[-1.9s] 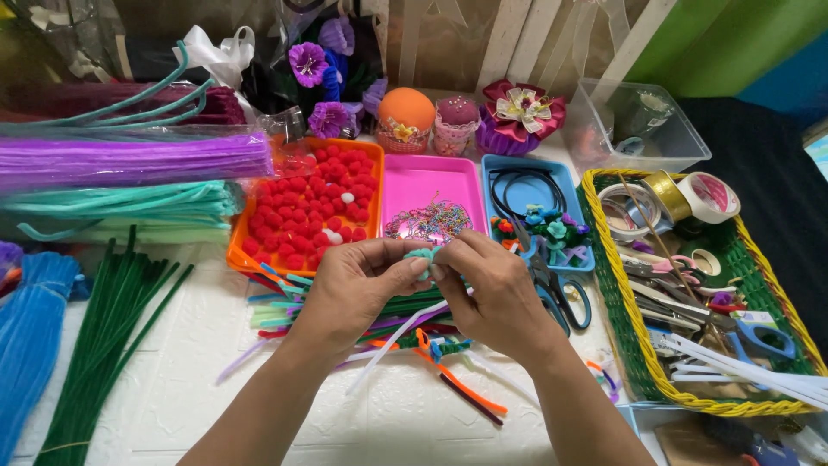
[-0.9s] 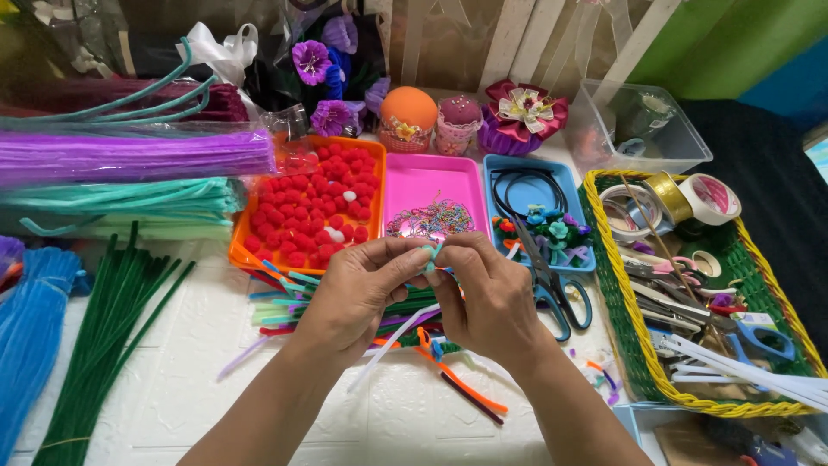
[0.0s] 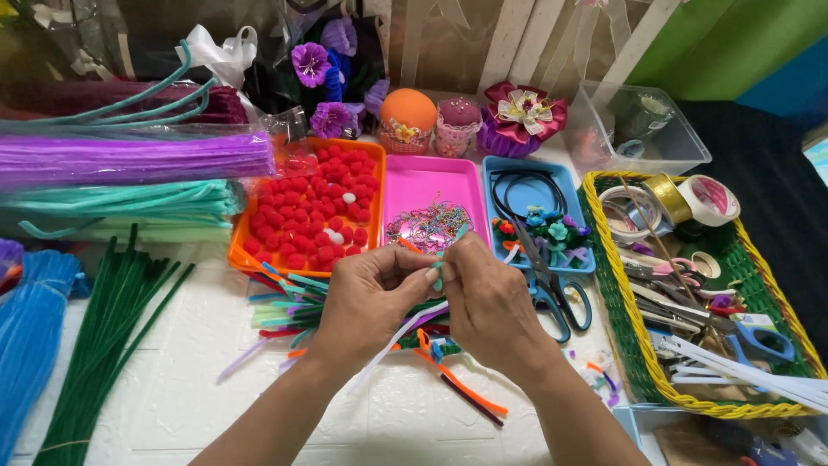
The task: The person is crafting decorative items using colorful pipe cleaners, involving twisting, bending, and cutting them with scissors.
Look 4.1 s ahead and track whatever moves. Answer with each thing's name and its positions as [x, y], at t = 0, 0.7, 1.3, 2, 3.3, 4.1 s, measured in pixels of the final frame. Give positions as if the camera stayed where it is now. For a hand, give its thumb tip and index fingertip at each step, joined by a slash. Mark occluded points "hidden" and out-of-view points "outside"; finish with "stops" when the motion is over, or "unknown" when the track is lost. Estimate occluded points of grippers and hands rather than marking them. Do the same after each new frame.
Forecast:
teal pipe cleaner flower: [439, 269] [430, 265] [448, 275] [385, 232] [321, 195] [274, 178]
blue pipe cleaner: hidden hidden hidden hidden [419, 245] [389, 316]
long orange pipe cleaner: [409, 245] [459, 289] [500, 326] hidden [491, 330] [490, 347]
white pipe cleaner: [399, 334] [402, 328] [426, 324] [435, 338] [491, 341] [463, 371]
left hand: [443, 275]/[444, 260] [428, 265]/[437, 249] [456, 285]/[460, 251] [404, 238]/[394, 241] [346, 202]/[328, 207] [296, 202]/[294, 190]
right hand: [448, 265]/[445, 271] [452, 263]/[427, 272] [464, 266]/[439, 281] [428, 276]/[420, 304] [467, 272]/[461, 256] [435, 302]/[444, 297]

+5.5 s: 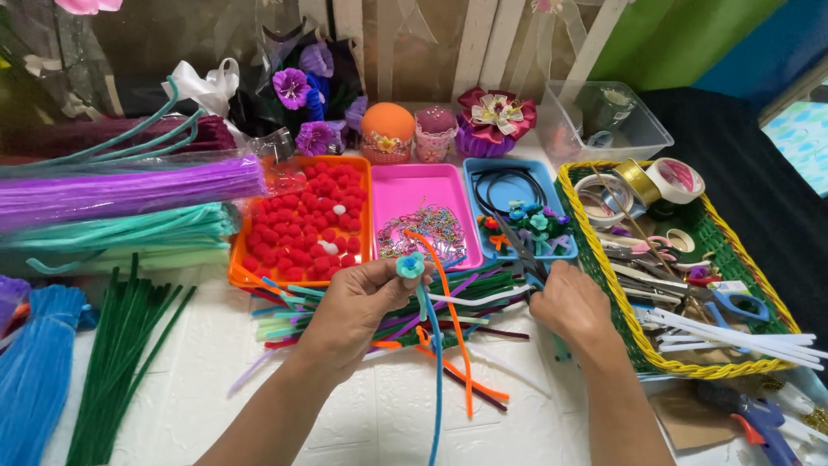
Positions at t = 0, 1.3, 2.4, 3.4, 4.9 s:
teal pipe cleaner flower: [410, 267] [380, 255] [393, 264] [415, 282] [399, 273]
black and blue scissors: [532, 267] [570, 233] [456, 329] [455, 332] [442, 308]
blue pipe cleaner: [439, 369] [438, 351] [471, 295] [512, 314] [468, 332]
left hand: [420, 275]/[431, 269] [387, 260]/[397, 258] [406, 275]/[404, 271] [431, 290]/[435, 288] [412, 280]/[415, 278]
right hand: [540, 298]/[555, 286] [567, 269]/[613, 242] [479, 364]/[443, 365] [453, 355]/[442, 345] [473, 330]/[429, 362]

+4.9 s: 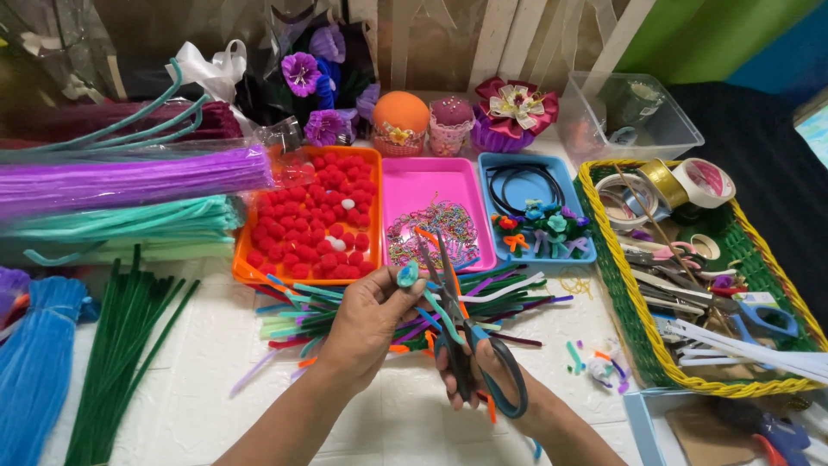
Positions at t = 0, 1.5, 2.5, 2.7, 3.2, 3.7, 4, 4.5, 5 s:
teal pipe cleaner flower: [409, 274] [385, 253] [414, 278] [414, 278] [398, 266] [376, 246] [395, 257] [385, 270] [399, 285]
black and blue scissors: [461, 330] [449, 345] [450, 346] [450, 345] [449, 344] [511, 325] [512, 312] [515, 306] [530, 330]
blue pipe cleaner: [479, 337] [423, 321] [429, 322] [429, 321] [426, 319] [498, 387] stops
left hand: [423, 283]/[426, 281] [400, 262]/[383, 275] [428, 289]/[414, 291] [428, 288]/[419, 289] [412, 277]/[403, 278] [392, 262]/[379, 260] [403, 274]/[392, 271] [395, 283]/[384, 282] [407, 302]/[399, 292]
right hand: [486, 339]/[438, 368] [450, 352]/[430, 370] [439, 350]/[432, 366] [437, 350]/[436, 370] [440, 354]/[430, 374] [493, 334]/[516, 343] [514, 338]/[535, 335] [513, 336]/[545, 323] [458, 269]/[472, 278]

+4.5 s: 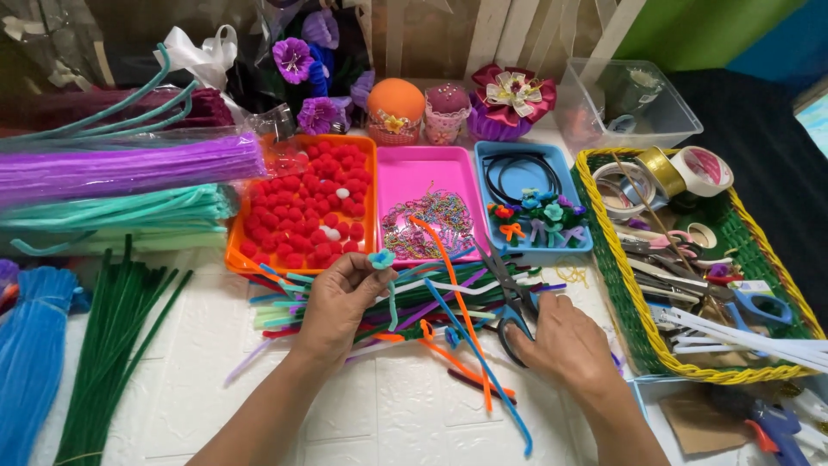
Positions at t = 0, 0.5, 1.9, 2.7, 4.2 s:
teal pipe cleaner flower: [380, 260] [394, 275] [383, 329] [330, 329] [194, 333]
black and blue scissors: [511, 295] [524, 319] stops
orange pipe cleaner flower: [426, 329] [426, 329] [411, 325] [369, 311] [217, 299]
blue pipe cleaner flower: [453, 337] [453, 337] hidden [466, 290] [260, 269]
translucent white glue stick: [528, 377] [528, 377] [528, 377] [528, 377] [377, 361]
purple pipe cleaner: hidden hidden hidden [409, 327] [370, 370]
left hand: [390, 273]/[379, 272] [403, 292]/[395, 282] [396, 340]/[391, 329] [372, 328]/[363, 334] [244, 328]/[260, 308]
right hand: [509, 326]/[542, 313] [455, 259]/[469, 268] [448, 310]/[461, 327] [467, 305]/[467, 294] [411, 372]/[413, 368]

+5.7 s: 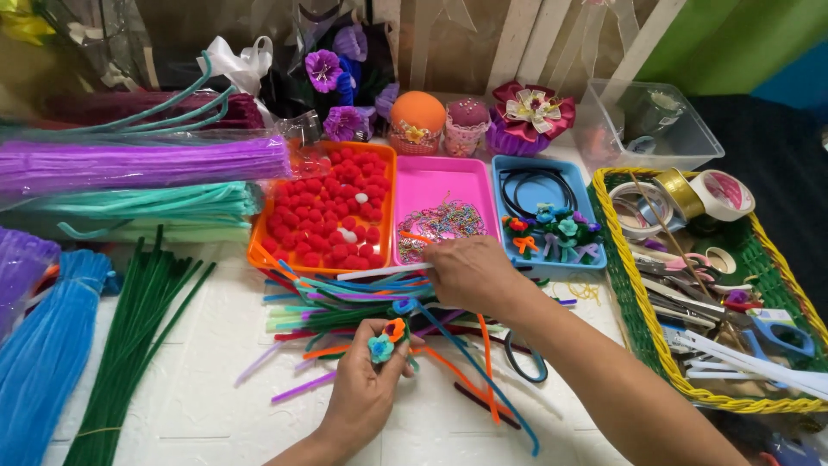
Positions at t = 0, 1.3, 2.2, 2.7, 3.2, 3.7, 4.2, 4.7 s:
teal pipe cleaner flower: [380, 348] [372, 330] [379, 311] [335, 308] [312, 279] [351, 258] [347, 256] [322, 246]
orange pipe cleaner flower: [395, 330] [390, 315] [395, 305] [387, 310] stops
blue pipe cleaner flower: [406, 307] [428, 304] stops
translucent white glue stick: [408, 268] [418, 275] [413, 286] [423, 338] [387, 372] [386, 409] stops
left hand: [407, 343]/[403, 339] [399, 328]/[391, 322] [386, 329]/[388, 334] [347, 325]/[343, 323] [327, 286]/[346, 274] [368, 267]/[386, 260] [349, 269]/[358, 262] [333, 259]/[345, 255]
right hand: [433, 266]/[442, 271] [427, 307]/[432, 312] [433, 309]/[412, 290] [456, 355]/[475, 359] [413, 370]/[422, 360] [409, 284]/[403, 288] [412, 291]/[407, 285] [419, 252]/[417, 251]

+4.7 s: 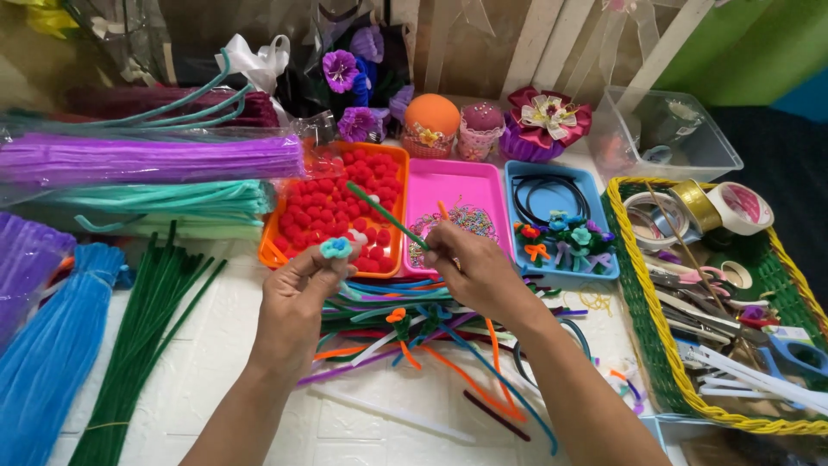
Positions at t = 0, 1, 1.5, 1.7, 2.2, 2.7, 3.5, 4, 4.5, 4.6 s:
teal pipe cleaner flower: [335, 249] [361, 189] [411, 228] [425, 233] [431, 239] [438, 247] [438, 249] [435, 246] [472, 306] [474, 305]
dark green pipe cleaner: [408, 233] [457, 237] [463, 245] [454, 250] [524, 266] [552, 275] [559, 276] [575, 282] [464, 292] [465, 280]
left hand: [346, 262]/[358, 258] [371, 201]/[384, 192] [412, 241]/[415, 234] [426, 246]/[433, 241] [424, 252]/[433, 250] [436, 264]/[441, 259] [429, 259]/[433, 261] [426, 258]/[430, 258] [454, 319]/[452, 327] [455, 312]/[455, 326]
right hand: [431, 257]/[429, 256] [509, 243]/[492, 241] [479, 246]/[462, 234] [467, 252]/[454, 250] [472, 253]/[462, 255] [471, 252]/[464, 256] [467, 259]/[464, 268] [468, 256]/[466, 259] [465, 265]/[465, 285] [461, 265]/[460, 281]

